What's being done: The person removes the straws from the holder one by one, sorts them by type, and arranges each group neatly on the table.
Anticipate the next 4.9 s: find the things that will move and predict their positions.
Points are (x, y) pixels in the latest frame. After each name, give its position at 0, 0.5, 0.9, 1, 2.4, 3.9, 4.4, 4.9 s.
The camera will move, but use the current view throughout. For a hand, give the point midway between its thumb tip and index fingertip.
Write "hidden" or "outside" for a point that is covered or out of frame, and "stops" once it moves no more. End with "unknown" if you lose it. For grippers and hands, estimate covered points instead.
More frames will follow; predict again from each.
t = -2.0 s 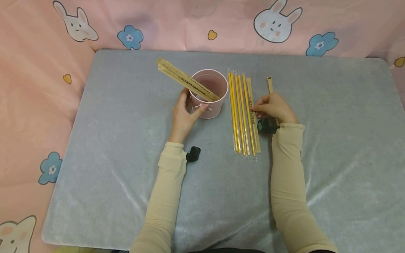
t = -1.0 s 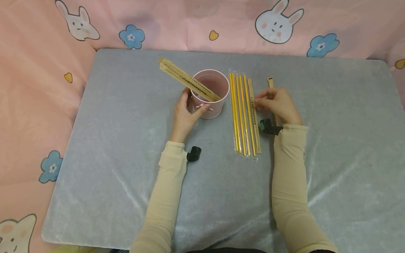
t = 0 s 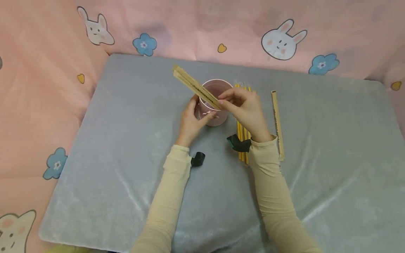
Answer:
brown paper-wrapped straw: (199, 89) (198, 86) (200, 84) (201, 84) (235, 91) (308, 80) (311, 84) (292, 101)
right hand: (226, 100) (205, 96) (208, 92) (208, 91) (234, 98) (307, 80) (311, 87) (294, 101)

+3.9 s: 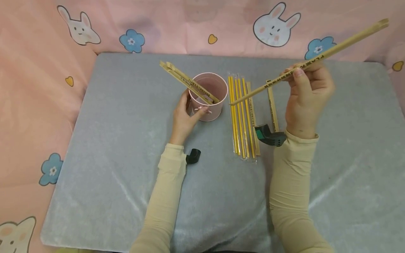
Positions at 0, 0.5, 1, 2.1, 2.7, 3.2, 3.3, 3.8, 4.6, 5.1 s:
brown paper-wrapped straw: (301, 67) (304, 72) (286, 91) (264, 112) (262, 116) (260, 117) (260, 117) (258, 119) stops
right hand: (298, 68) (303, 75) (287, 91) (267, 106) (265, 108) (264, 109) (264, 110) (263, 110) (264, 109) (267, 104)

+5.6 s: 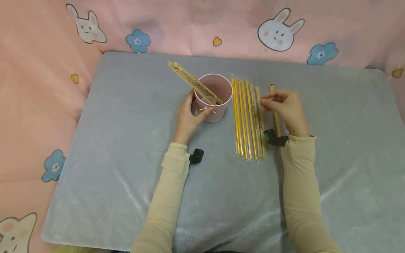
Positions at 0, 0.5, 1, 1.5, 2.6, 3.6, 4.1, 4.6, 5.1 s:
brown paper-wrapped straw: (199, 84) (199, 84) (199, 84) (200, 85) (212, 78) (287, 71) (313, 74) (302, 85) (282, 104)
right hand: (265, 100) (231, 89) (211, 86) (209, 86) (216, 87) (283, 71) (311, 76) (302, 86) (285, 102)

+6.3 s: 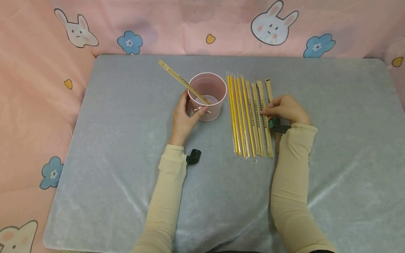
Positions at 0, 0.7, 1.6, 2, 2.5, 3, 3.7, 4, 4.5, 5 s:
brown paper-wrapped straw: (186, 84) (186, 84) (186, 84) (186, 84) (186, 84) (186, 84) (186, 84) (188, 84) (187, 87) (205, 69)
right hand: (267, 113) (267, 113) (268, 102) (265, 95) (248, 94) (226, 92) (197, 87) (196, 88) (196, 91) (205, 81)

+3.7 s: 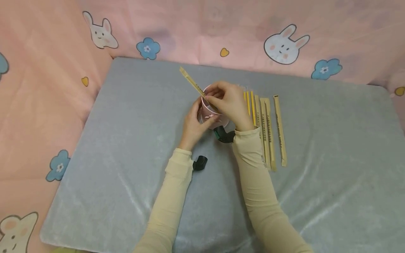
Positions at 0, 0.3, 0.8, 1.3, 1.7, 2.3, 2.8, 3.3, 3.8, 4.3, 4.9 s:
brown paper-wrapped straw: (201, 91) (202, 92) (201, 94) (220, 80) (233, 79) (269, 83) (313, 81) (338, 89) (317, 104) (294, 120) (281, 130)
right hand: (212, 95) (211, 97) (211, 99) (222, 90) (232, 88) (262, 89) (298, 85) (327, 94) (316, 111) (297, 118) (285, 125)

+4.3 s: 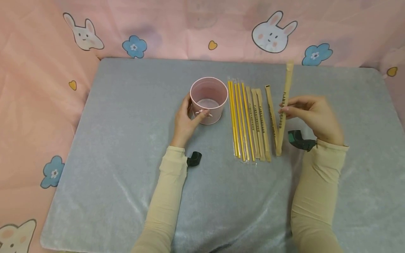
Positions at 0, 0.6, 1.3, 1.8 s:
brown paper-wrapped straw: (284, 110) (274, 120) stops
right hand: (287, 108) (277, 115) (275, 118) (274, 118)

